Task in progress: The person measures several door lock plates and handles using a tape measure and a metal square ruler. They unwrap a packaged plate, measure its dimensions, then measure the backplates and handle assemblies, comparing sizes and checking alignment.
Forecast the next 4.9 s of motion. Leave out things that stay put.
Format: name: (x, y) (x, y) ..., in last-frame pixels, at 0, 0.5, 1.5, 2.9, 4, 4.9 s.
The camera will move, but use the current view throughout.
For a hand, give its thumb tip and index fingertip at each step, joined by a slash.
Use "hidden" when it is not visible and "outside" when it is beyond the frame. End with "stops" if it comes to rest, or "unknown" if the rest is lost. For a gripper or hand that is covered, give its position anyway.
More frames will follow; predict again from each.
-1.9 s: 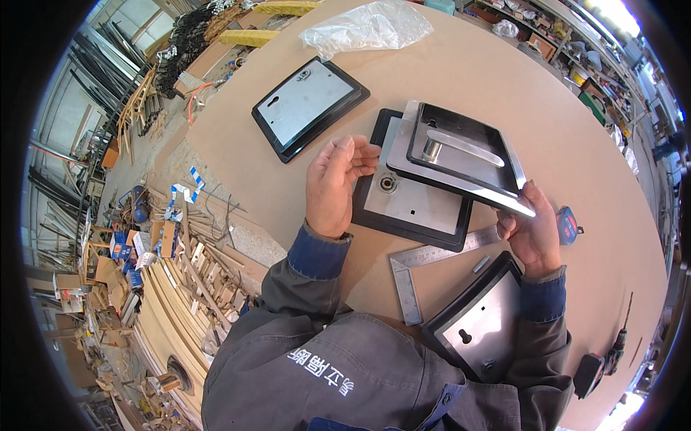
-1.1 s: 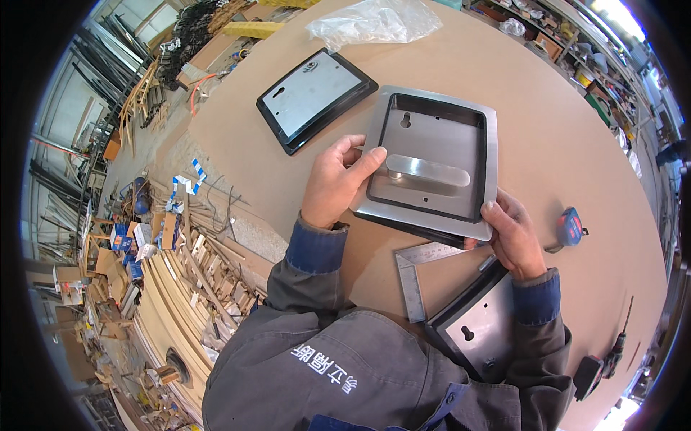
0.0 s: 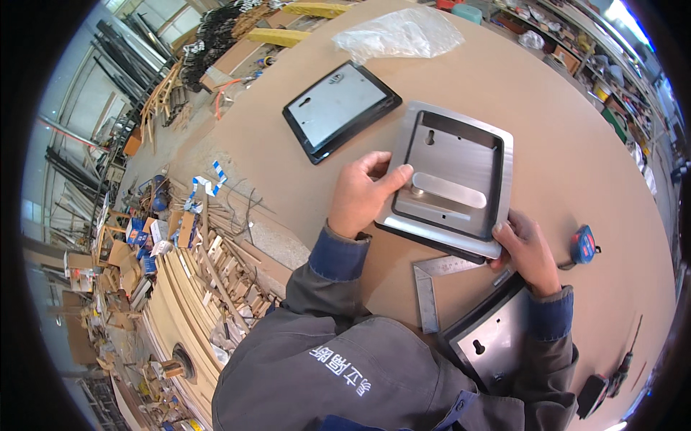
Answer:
steel lock plate with lever handle: (449, 180) (456, 184) (451, 182) (433, 159) stops
steel lock plate with lever handle: (491, 334) (491, 334) (498, 335) (356, 116) (278, 138) (321, 95)
printed protective film: hidden hidden hidden hidden (288, 139) (327, 101)
left hand: (407, 170)/(401, 161) (405, 165)/(397, 160) (403, 162)/(398, 156) (323, 136)/(345, 123) (271, 101)/(300, 96) (280, 94)/(306, 79)
right hand: (498, 226)/(494, 232) (505, 223)/(498, 241) (541, 343)/(551, 330) (429, 148)/(443, 132) (330, 168)/(316, 151) (344, 136)/(347, 144)

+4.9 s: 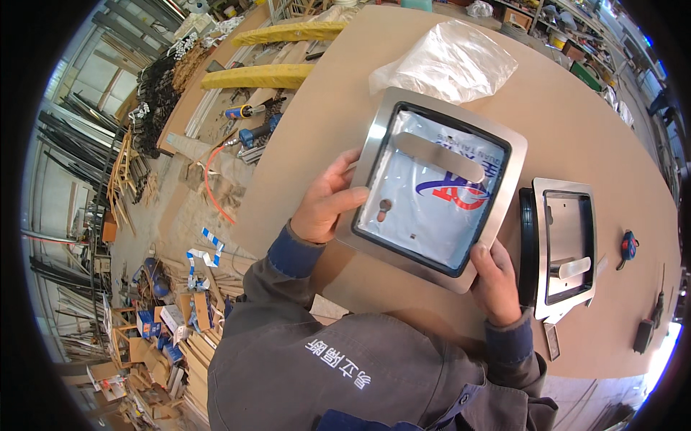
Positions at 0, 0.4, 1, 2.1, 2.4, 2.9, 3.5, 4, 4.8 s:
steel lock plate with lever handle: (433, 187) (449, 189) (444, 194) (428, 195) (442, 194) (431, 202) (416, 210) (435, 202) (422, 210)
steel lock plate with lever handle: (425, 177) (425, 177) (425, 177) (425, 177) (425, 177) (425, 177) (435, 123) (360, 177) (246, 169)
printed protective film: (432, 190) (451, 193) (451, 187) (471, 384) (359, 256) hidden hidden hidden hidden
left hand: (364, 192)/(370, 150) (424, 244)/(430, 215) (453, 238)/(454, 226) (509, 358)/(512, 355) (338, 230)/(337, 216) (261, 196)/(262, 180) (373, 171)/(380, 163) (355, 159)/(355, 163) (264, 167)/(301, 160)
right hand: (481, 241)/(460, 233) (486, 236)/(467, 247) (483, 236)/(467, 246) (476, 231)/(459, 242) (489, 236)/(472, 244) (473, 240)/(461, 242) (475, 242)/(454, 238) (495, 243)/(474, 236) (476, 239)/(467, 252)

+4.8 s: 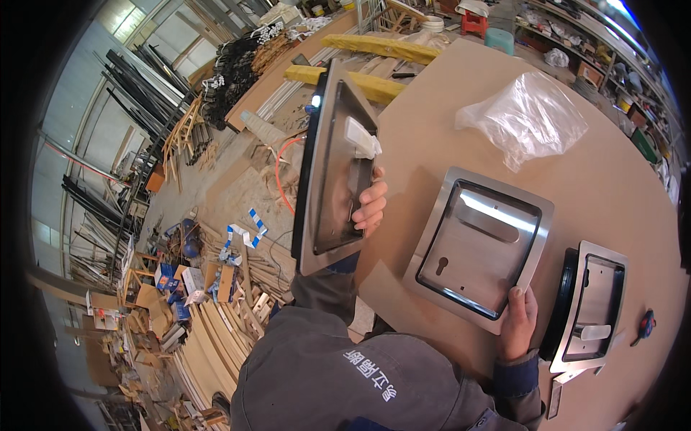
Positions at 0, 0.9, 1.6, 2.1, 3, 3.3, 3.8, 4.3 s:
steel lock plate with lever handle: (478, 248) (487, 244) (496, 244) (496, 244) (534, 261) (504, 252) (493, 247) (501, 263)
steel lock plate with lever handle: (337, 167) (405, 185) (464, 263) (488, 284) (484, 227) (452, 204) (380, 194) (397, 200)
white plastic handle sleeve: (363, 139) (420, 156) (497, 259) (629, 384) hidden hidden hidden hidden
left hand: (348, 170)/(385, 173) (379, 179)/(410, 189) (462, 246)/(487, 277) (463, 235)/(495, 259) (425, 183)/(433, 200) (390, 172)/(401, 185) (329, 173)/(339, 183) (358, 174)/(365, 185)
right hand: (519, 286)/(508, 296) (515, 285)/(509, 278) (504, 260)/(504, 247) (628, 354)/(633, 333) (515, 324)/(523, 302) (513, 293)/(533, 270) (515, 287)/(532, 264) (546, 295)/(553, 283)

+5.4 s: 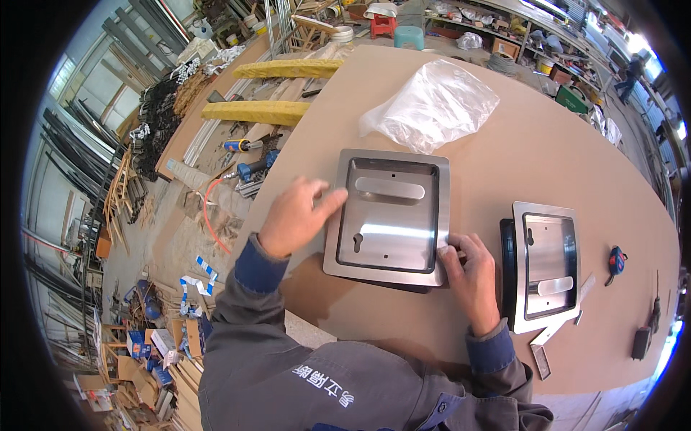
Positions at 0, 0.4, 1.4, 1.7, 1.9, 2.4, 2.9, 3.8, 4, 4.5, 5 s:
steel lock plate with lever handle: (546, 265) (546, 265) (546, 265) (538, 261) (531, 256) (526, 262) (527, 263) (519, 262) (518, 261) (512, 259) (511, 258)
clear plastic bag: (433, 106) (438, 102) (198, 249) (290, 342) (290, 342) hidden hidden hidden hidden hidden hidden
left hand: (339, 195)/(324, 195) (407, 124)/(388, 101) (187, 257)/(178, 249) (425, 264)/(423, 245) (509, 242)/(491, 246) (516, 230)/(493, 240) (515, 231)/(495, 241) (505, 225)/(486, 241) (501, 227)/(487, 240) stops
right hand: (448, 252)/(449, 241) (455, 251)/(450, 253) (595, 312)/(591, 299) (583, 281)/(579, 292) (575, 272)/(569, 278) (569, 271)/(566, 275) (570, 271)/(565, 278) (569, 273)/(561, 276) stops

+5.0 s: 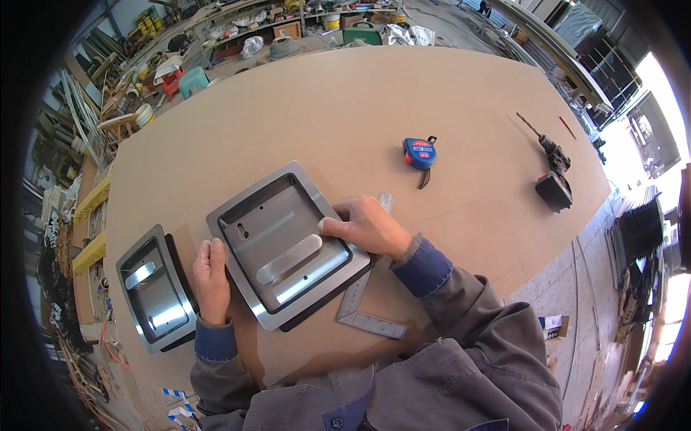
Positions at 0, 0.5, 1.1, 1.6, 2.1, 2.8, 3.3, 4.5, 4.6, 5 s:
steel lock plate with lever handle: (285, 244) (284, 245) (279, 251) (281, 248) (277, 252) (283, 247) (278, 250) (242, 292) (242, 292) (267, 263)
metal square ruler: (352, 304) (352, 304) (352, 304) (356, 295) (355, 300) (396, 268) (401, 261) (238, 260) (202, 270) (241, 280)
left hand: (214, 241)/(219, 261) (220, 241)/(217, 237) (255, 262)/(248, 257) (270, 254)/(267, 253) (221, 236)/(228, 227) (226, 248)/(238, 239) (224, 265)/(242, 245) (227, 299)/(229, 277) (209, 310)/(206, 291) (248, 307)/(234, 268)
right hand: (324, 224)/(333, 227) (327, 222)/(336, 223) (367, 192)/(362, 194) (376, 212)/(392, 210) (365, 205)/(379, 197) (380, 212)/(387, 199) (391, 232)/(402, 221) (278, 265)/(273, 257) (323, 256)/(306, 236) (384, 250)/(353, 229)

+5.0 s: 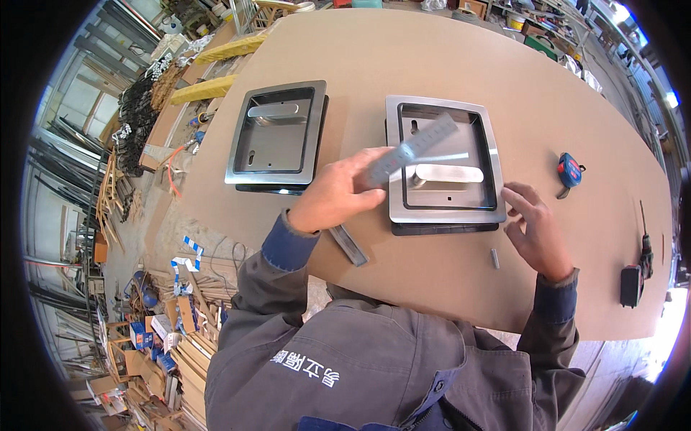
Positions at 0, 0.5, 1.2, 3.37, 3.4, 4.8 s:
steel lock plate with lever handle: (445, 162) (467, 136) (474, 168) (480, 196) stops
metal square ruler: (383, 169) (379, 120) (391, 104) (381, 200) stops
left hand: (379, 193)/(389, 153) (383, 151)/(390, 131) (401, 122)/(393, 138) (378, 189)/(388, 185) stops
right hand: (514, 225)/(504, 192) (518, 177)/(526, 154) (533, 114)/(525, 130) (504, 141)/(500, 147) stops

